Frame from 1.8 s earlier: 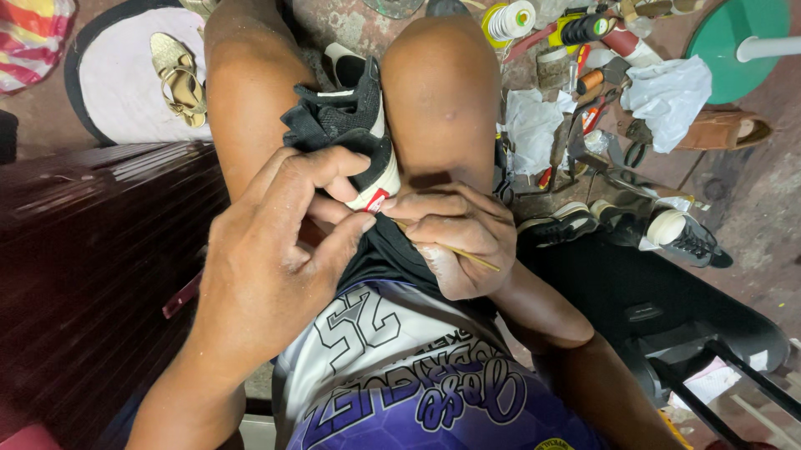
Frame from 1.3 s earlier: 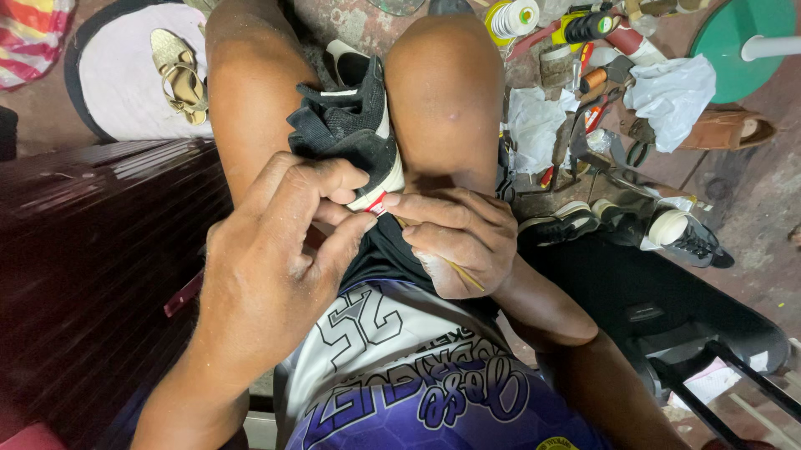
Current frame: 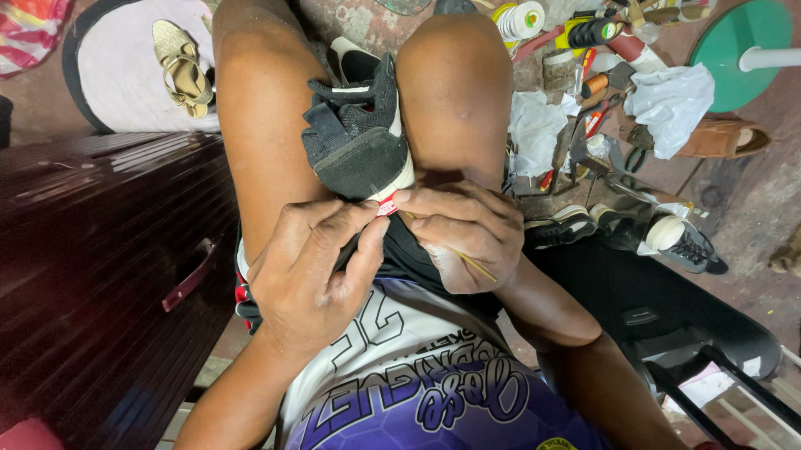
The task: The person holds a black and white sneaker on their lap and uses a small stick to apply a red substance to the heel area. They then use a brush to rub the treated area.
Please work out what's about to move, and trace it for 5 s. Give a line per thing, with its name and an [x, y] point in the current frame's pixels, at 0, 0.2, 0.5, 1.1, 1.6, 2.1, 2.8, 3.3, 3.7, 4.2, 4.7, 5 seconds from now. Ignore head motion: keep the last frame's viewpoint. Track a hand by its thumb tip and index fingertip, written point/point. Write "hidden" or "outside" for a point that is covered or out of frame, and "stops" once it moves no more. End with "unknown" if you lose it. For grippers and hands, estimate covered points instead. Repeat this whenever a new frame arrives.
black sneaker with white sole: [358, 135] [359, 135] [360, 133] [358, 133] [367, 128] [368, 144] [357, 161] [362, 155] [366, 151] stops
thin wooden stick: [453, 249] [451, 249] [449, 250] [452, 247] [469, 219] [485, 225] [407, 259] [414, 255] [415, 255] [409, 257] [428, 254] [418, 251]
small red and white heel label: [388, 204] [387, 203] [389, 203] [387, 202] [381, 206] [373, 210] [362, 222] [368, 221] stops
left hand: [382, 221]/[368, 205] [377, 215]/[365, 205] [374, 210]/[360, 204] [375, 224]/[377, 214] [359, 213]/[389, 194] [356, 209]/[372, 200] [354, 216]/[366, 202] [357, 215]/[366, 200] [358, 210]/[372, 196] stops
right hand: [419, 225]/[424, 223] [419, 224]/[423, 223] [417, 226]/[423, 222] [422, 227]/[424, 225] [447, 218]/[428, 211] [456, 216]/[440, 205] [382, 232]/[383, 234] [388, 226]/[388, 229] [386, 229]/[392, 230] [384, 227]/[385, 229] [402, 233]/[403, 232] [393, 225]/[395, 226]

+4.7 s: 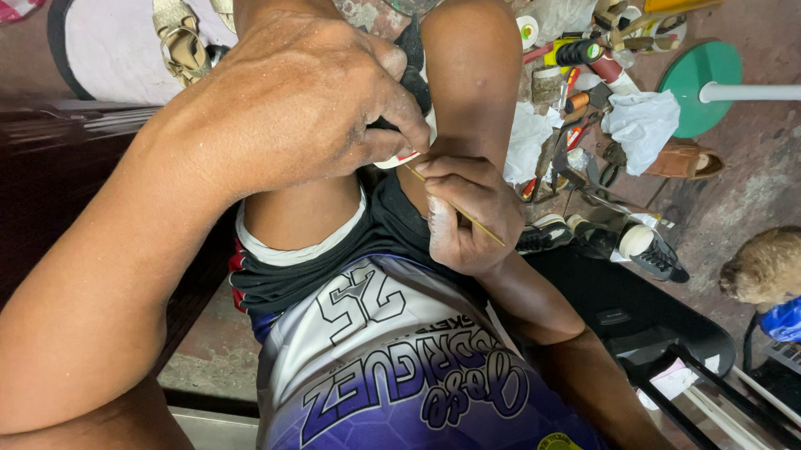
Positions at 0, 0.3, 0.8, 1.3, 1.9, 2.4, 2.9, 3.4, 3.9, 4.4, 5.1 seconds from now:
black sneaker with white sole: [414, 85] [413, 85] [412, 81] [412, 83] [408, 92] [396, 97] [385, 84] [385, 105] [382, 64] [367, 35] outside
thin wooden stick: [456, 205] [448, 200] [466, 173] [518, 151] [476, 179] [530, 155] [594, 160] [682, 186] [666, 203] [660, 211] [664, 213]
small red and white heel label: [407, 155] [410, 158] [413, 153] [419, 150] [424, 163] [478, 156] [535, 152] [636, 170] [621, 186] stops
left hand: [402, 147]/[414, 135] [405, 150]/[415, 140] [405, 159]/[418, 135] [412, 156]/[418, 135] [425, 156]/[425, 32] [418, 117]/[411, 45] [400, 76]/[402, 42] [411, 65]/[410, 42] [418, 73]/[411, 34] [395, 39]/[390, 2] outside
right hand: [430, 185]/[434, 180] [423, 174]/[428, 173] [440, 163]/[450, 155] [498, 154]/[487, 141] [433, 166]/[441, 155] [480, 160]/[490, 157] [539, 160]/[546, 160] [654, 177]/[653, 179] [639, 192]/[638, 187] [634, 191]/[635, 194] [637, 191]/[635, 197]

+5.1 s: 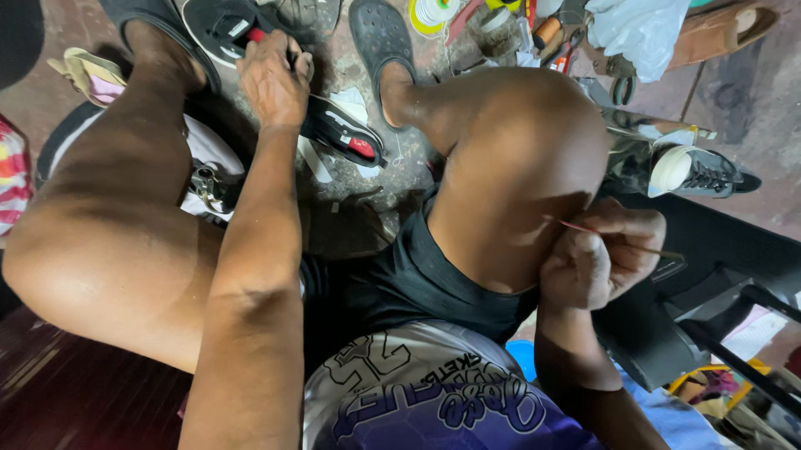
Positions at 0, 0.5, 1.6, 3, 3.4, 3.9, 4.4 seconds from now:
black sneaker with white sole: [240, 32] [269, 66] stops
black sneaker with white sole: [342, 131] [342, 131] [318, 152] [230, 241] [272, 210] [289, 224] [280, 286]
thin wooden stick: [638, 247] [645, 252] [603, 231] [580, 255] [573, 263] [525, 263] [443, 261]
small red and white heel label: [576, 226] [582, 228] [539, 211] [521, 236] [517, 245] [473, 250] [384, 279]
left hand: [306, 57]/[294, 55] [333, 86]/[312, 55] [333, 176]/[327, 173] [151, 264]/[174, 232] [252, 222]/[258, 213] [263, 222]/[281, 205] [278, 264]/[301, 245]
right hand: [596, 232]/[604, 228] [596, 225]/[608, 224] [556, 221]/[568, 210] [537, 248]/[550, 235] [537, 255]/[545, 246] [493, 253]/[497, 247] [402, 283]/[407, 283]

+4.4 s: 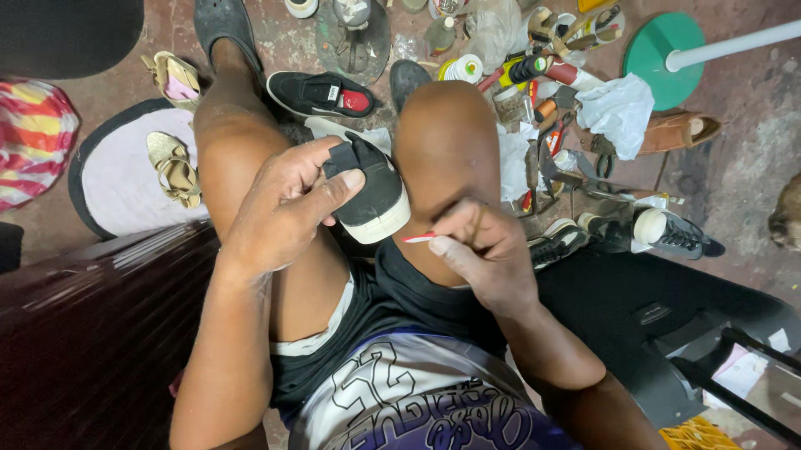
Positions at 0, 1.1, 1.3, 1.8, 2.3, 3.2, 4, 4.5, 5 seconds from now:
black sneaker with white sole: [364, 184] [356, 180] [359, 180] [342, 183] stops
thin wooden stick: [477, 225] [437, 219] [438, 220] [428, 218] [424, 216] [411, 217] [406, 215] hidden hidden
small red and white heel label: [422, 238] [386, 236] [386, 232] [375, 230] [373, 228] [364, 229] [364, 224] stops
left hand: [358, 176]/[374, 172] [351, 181]/[353, 179] [355, 182]/[352, 185] [308, 206]/[289, 145] [360, 241]/[344, 247] [359, 233]/[343, 248] [355, 230]/[342, 247] [359, 247]/[345, 237] [357, 248]/[352, 228]
right hand: [437, 243]/[442, 242] [406, 241]/[412, 243] [406, 240]/[410, 242] [393, 235]/[399, 238] [391, 230]/[397, 235] [376, 218]/[408, 232] [376, 216]/[395, 229] [375, 215]/[396, 228] [384, 212]/[402, 228]

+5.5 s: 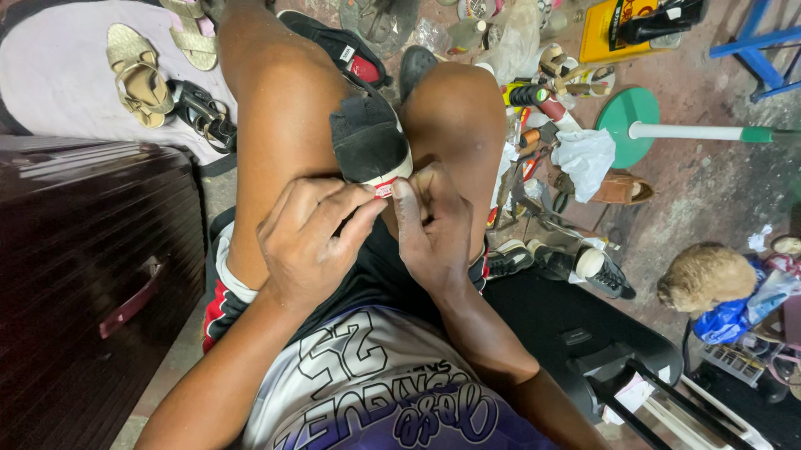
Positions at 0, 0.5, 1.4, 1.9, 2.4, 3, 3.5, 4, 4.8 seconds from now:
thin wooden stick: hidden hidden [424, 191] [431, 191] [430, 185] [429, 178] [430, 172] [430, 172] [423, 166]
left hand: [380, 202]/[367, 192] [379, 194]/[363, 180] [379, 192]/[362, 179] [372, 189]/[360, 181] [348, 180]/[341, 178] [372, 182]/[336, 182] [367, 222]/[371, 190] [377, 227]/[375, 184] [384, 227]/[373, 181]
right hand: [399, 183]/[414, 207] [396, 180]/[409, 197] [394, 179]/[405, 198] [391, 177]/[416, 195] [390, 174]/[410, 195] [387, 181]/[407, 194] [388, 179]/[409, 190] [388, 179]/[407, 190] [391, 172]/[407, 179]

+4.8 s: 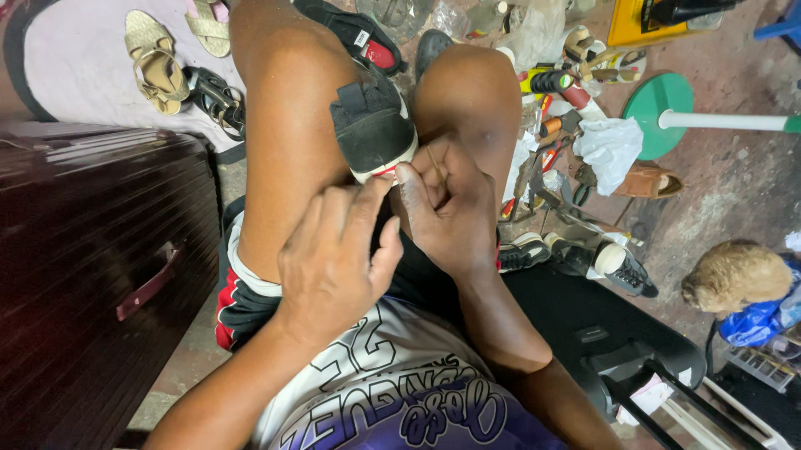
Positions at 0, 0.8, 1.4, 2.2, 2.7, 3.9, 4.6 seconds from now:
black sneaker with white sole: [374, 126] [371, 131] [362, 140] [367, 136] [360, 141] [357, 140] [350, 136]
thin wooden stick: [434, 164] [440, 167] [421, 194] [396, 229] [394, 228] [393, 239] [402, 237]
small red and white heel label: [387, 172] [385, 177] [375, 177] [379, 179] [370, 179] stops
left hand: [392, 225]/[382, 178] [387, 248]/[387, 223] [385, 252]/[378, 254] [364, 183]/[339, 78] [357, 184]/[338, 79] [357, 189]/[334, 80] [351, 195]/[310, 86]
right hand: [401, 169]/[417, 177] [402, 171]/[420, 182] [416, 213]/[394, 180] [403, 228]/[393, 181] [405, 224]/[387, 180] [391, 220]/[381, 188] [395, 217]/[397, 181]

